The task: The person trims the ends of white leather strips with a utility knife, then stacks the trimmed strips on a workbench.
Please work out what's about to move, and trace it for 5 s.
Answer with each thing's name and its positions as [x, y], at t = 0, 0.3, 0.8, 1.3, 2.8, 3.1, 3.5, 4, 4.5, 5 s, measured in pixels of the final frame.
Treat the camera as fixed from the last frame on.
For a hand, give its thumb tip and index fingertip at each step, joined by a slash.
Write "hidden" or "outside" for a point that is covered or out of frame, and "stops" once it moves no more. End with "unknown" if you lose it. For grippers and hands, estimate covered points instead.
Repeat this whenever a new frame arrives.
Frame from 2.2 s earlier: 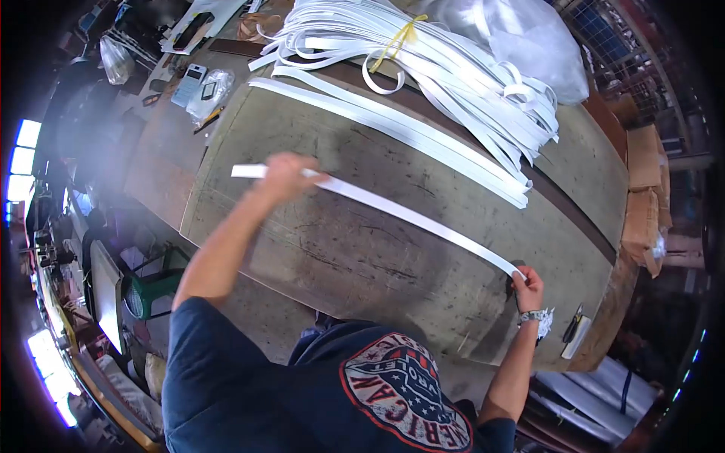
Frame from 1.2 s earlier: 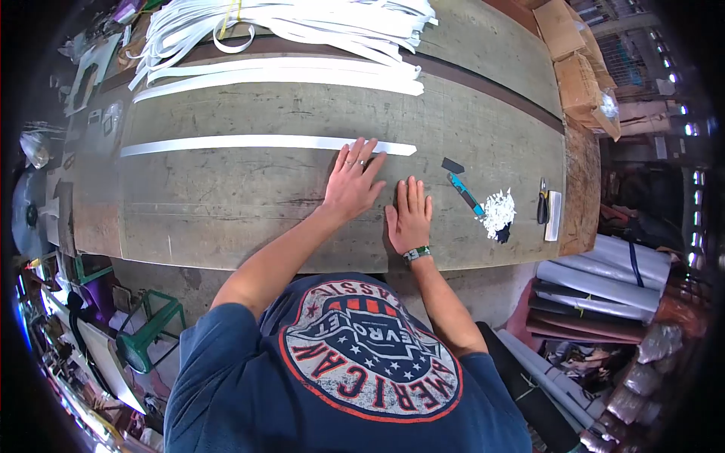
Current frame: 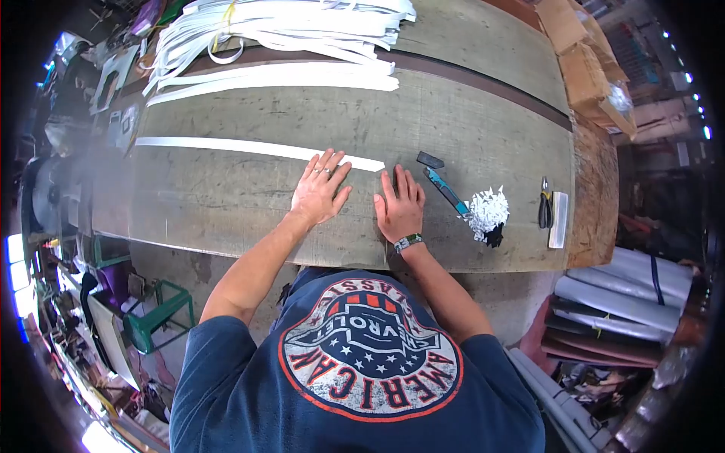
dark pointed template: [431, 160] [429, 158] [391, 177] [381, 185] [379, 189] stops
left hand: [348, 189]/[348, 164] [348, 188]/[348, 163] [348, 188]/[348, 164] [353, 184]/[356, 163] [370, 176]/[376, 169] [371, 177]/[376, 170] [371, 179]/[377, 171] [370, 179]/[376, 171] [371, 179]/[376, 171] [381, 180]/[377, 173]
right hand: [378, 197]/[386, 173] [408, 177]/[416, 158] [397, 181]/[399, 174] [383, 196]/[397, 179] [371, 202]/[393, 177] stops

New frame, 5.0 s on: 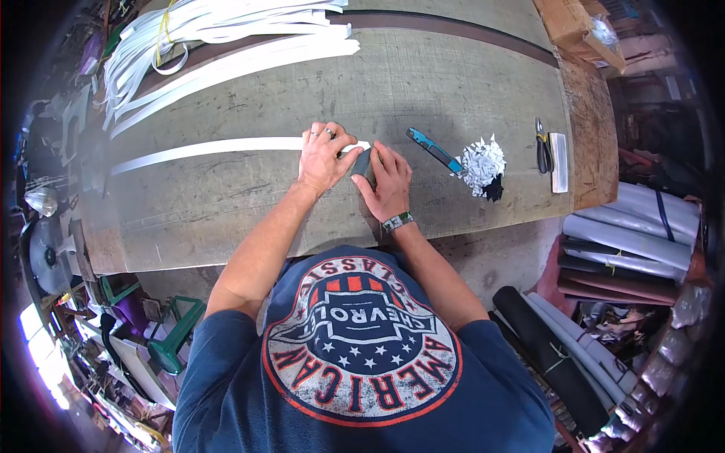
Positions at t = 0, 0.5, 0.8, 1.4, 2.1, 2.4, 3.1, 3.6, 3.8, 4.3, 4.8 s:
white leather strip: [236, 144] [242, 144] [237, 144] [239, 147] [219, 150] [227, 123] [221, 85] [223, 80] stops
teal utility knife: [435, 151] [435, 151] [435, 151] [435, 151] [435, 151] [435, 151] [435, 151] [435, 151] [424, 139] [425, 145] [439, 148]
left hand: [359, 152]/[353, 145] [362, 150]/[356, 142] [362, 148]/[354, 145] [359, 147]/[351, 147] [331, 148]/[328, 140] [170, 149]/[166, 147] [114, 135]/[114, 137] [110, 138]/[109, 140] [123, 142]/[112, 143] [318, 195]/[305, 164] [318, 193]/[307, 164]
right hand: [355, 178]/[373, 149] [360, 176]/[375, 148] [385, 173]/[375, 143] [378, 170]/[373, 148] [360, 142]/[364, 132] [384, 92]/[386, 94] [370, 48]/[369, 49] [419, 113]/[424, 102] [433, 148]/[439, 134] [419, 149]/[423, 134] [378, 167]/[368, 151]

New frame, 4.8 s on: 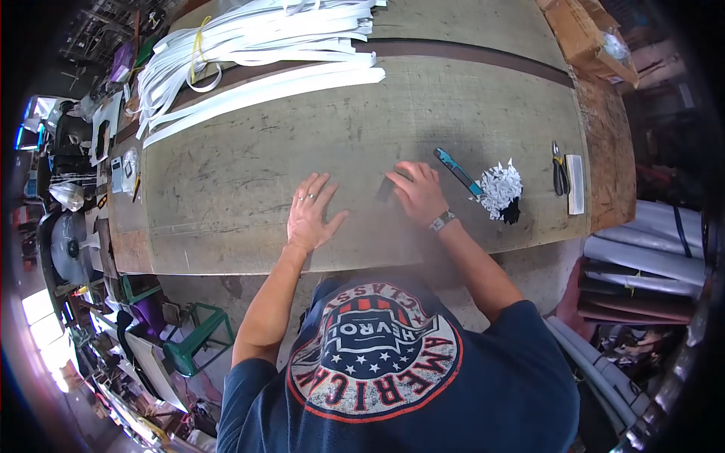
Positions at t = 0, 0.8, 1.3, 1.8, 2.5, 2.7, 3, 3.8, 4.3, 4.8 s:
white leather strip: hidden hidden hidden hidden [244, 26] [239, 11] [129, 136] [223, 250] [256, 187] [241, 188]
dark pointed template: [385, 188] [378, 152] stops
left hand: [344, 213]/[335, 185] [334, 215]/[330, 194] [300, 162]/[298, 147] [235, 48]/[231, 39] [244, 25]/[241, 22] [220, 15]/[218, 18] [82, 184]/[81, 181] [202, 261]/[199, 256] [162, 207]/[158, 210] [160, 209]/[149, 201]
right hand: [401, 190]/[392, 175] [398, 184]/[407, 167] [379, 180]/[386, 157] [378, 179]/[393, 153] [378, 177]/[394, 152] [380, 177]/[397, 153] [378, 179]/[398, 155] [387, 226]/[397, 220] [379, 173]/[397, 171] [395, 177]/[398, 160]

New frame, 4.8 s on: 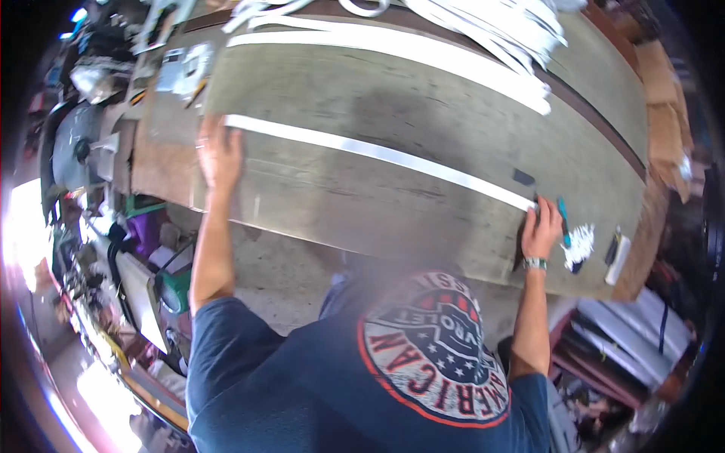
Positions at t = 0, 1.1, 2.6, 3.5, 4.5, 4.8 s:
white leather strip: [387, 154] [417, 164] [434, 172] stops
dark pointed template: [523, 177] [524, 179] [517, 201] stops
left hand: [235, 131]/[222, 116] [523, 190]/[528, 175] [522, 211]/[528, 200] stops
right hand: [531, 210]/[540, 197] [531, 211]/[536, 204] [533, 228]/[537, 213] stops

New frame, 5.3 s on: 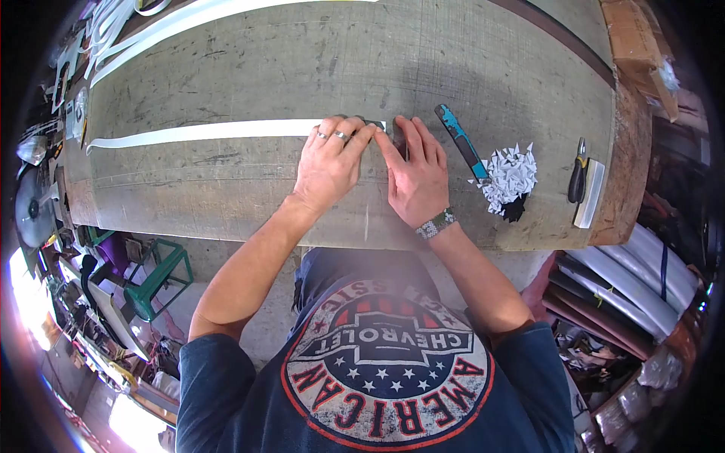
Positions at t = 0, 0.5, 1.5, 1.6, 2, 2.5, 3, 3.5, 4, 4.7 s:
teal utility knife: [461, 142] [459, 135] [435, 153] [433, 152] [429, 154] [419, 156] [418, 157] [467, 189] [377, 204] [358, 179]
left hand: [357, 147]/[371, 126] [355, 151]/[373, 128] [357, 152]/[378, 127] [357, 151]/[378, 126] [358, 152]/[377, 128] [356, 153]/[378, 127] [359, 153]/[378, 126] [356, 150]/[381, 126] [356, 133]/[377, 126] [359, 133]/[378, 125]
right hand: [395, 166]/[379, 131] [466, 154]/[475, 145] [411, 140]/[408, 132] [407, 143]/[404, 133] [405, 146]/[403, 135] [396, 146]/[397, 135] [398, 146]/[398, 134] [458, 169]/[453, 169] [388, 181]/[381, 172] [367, 159]/[372, 151]

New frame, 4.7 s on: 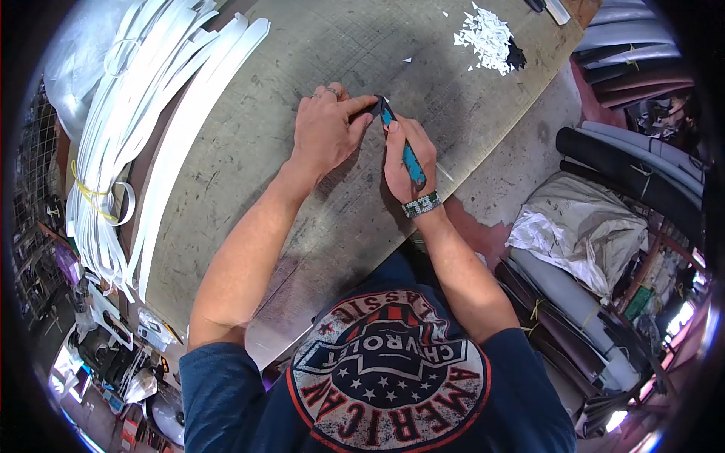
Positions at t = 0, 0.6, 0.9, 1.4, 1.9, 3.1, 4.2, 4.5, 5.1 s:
white leather strip: [278, 216] [278, 216] [278, 216] [278, 216] [278, 216] [278, 216] [250, 249] [245, 249] [197, 203]
dark pointed template: [370, 110] [373, 111] [373, 110] [375, 110] [374, 110] [397, 183] stops
teal utility knife: [403, 145] [402, 144] [404, 142] [403, 143] [398, 135] hidden [443, 49] stops
left hand: [368, 117]/[373, 99] [365, 118]/[372, 100] [364, 118]/[371, 99] [364, 119]/[371, 100] [365, 120]/[372, 102] [495, 58]/[479, 21] [334, 153]/[314, 143] [333, 167]/[320, 164] [165, 318]/[169, 322]
right hand: [395, 125]/[390, 118] [390, 118]/[387, 114] [390, 117]/[386, 112] [386, 121]/[384, 119] [389, 119]/[386, 118] [576, 55]/[575, 64] [368, 124]/[349, 104] [346, 143]/[344, 132] [296, 38]/[303, 35]

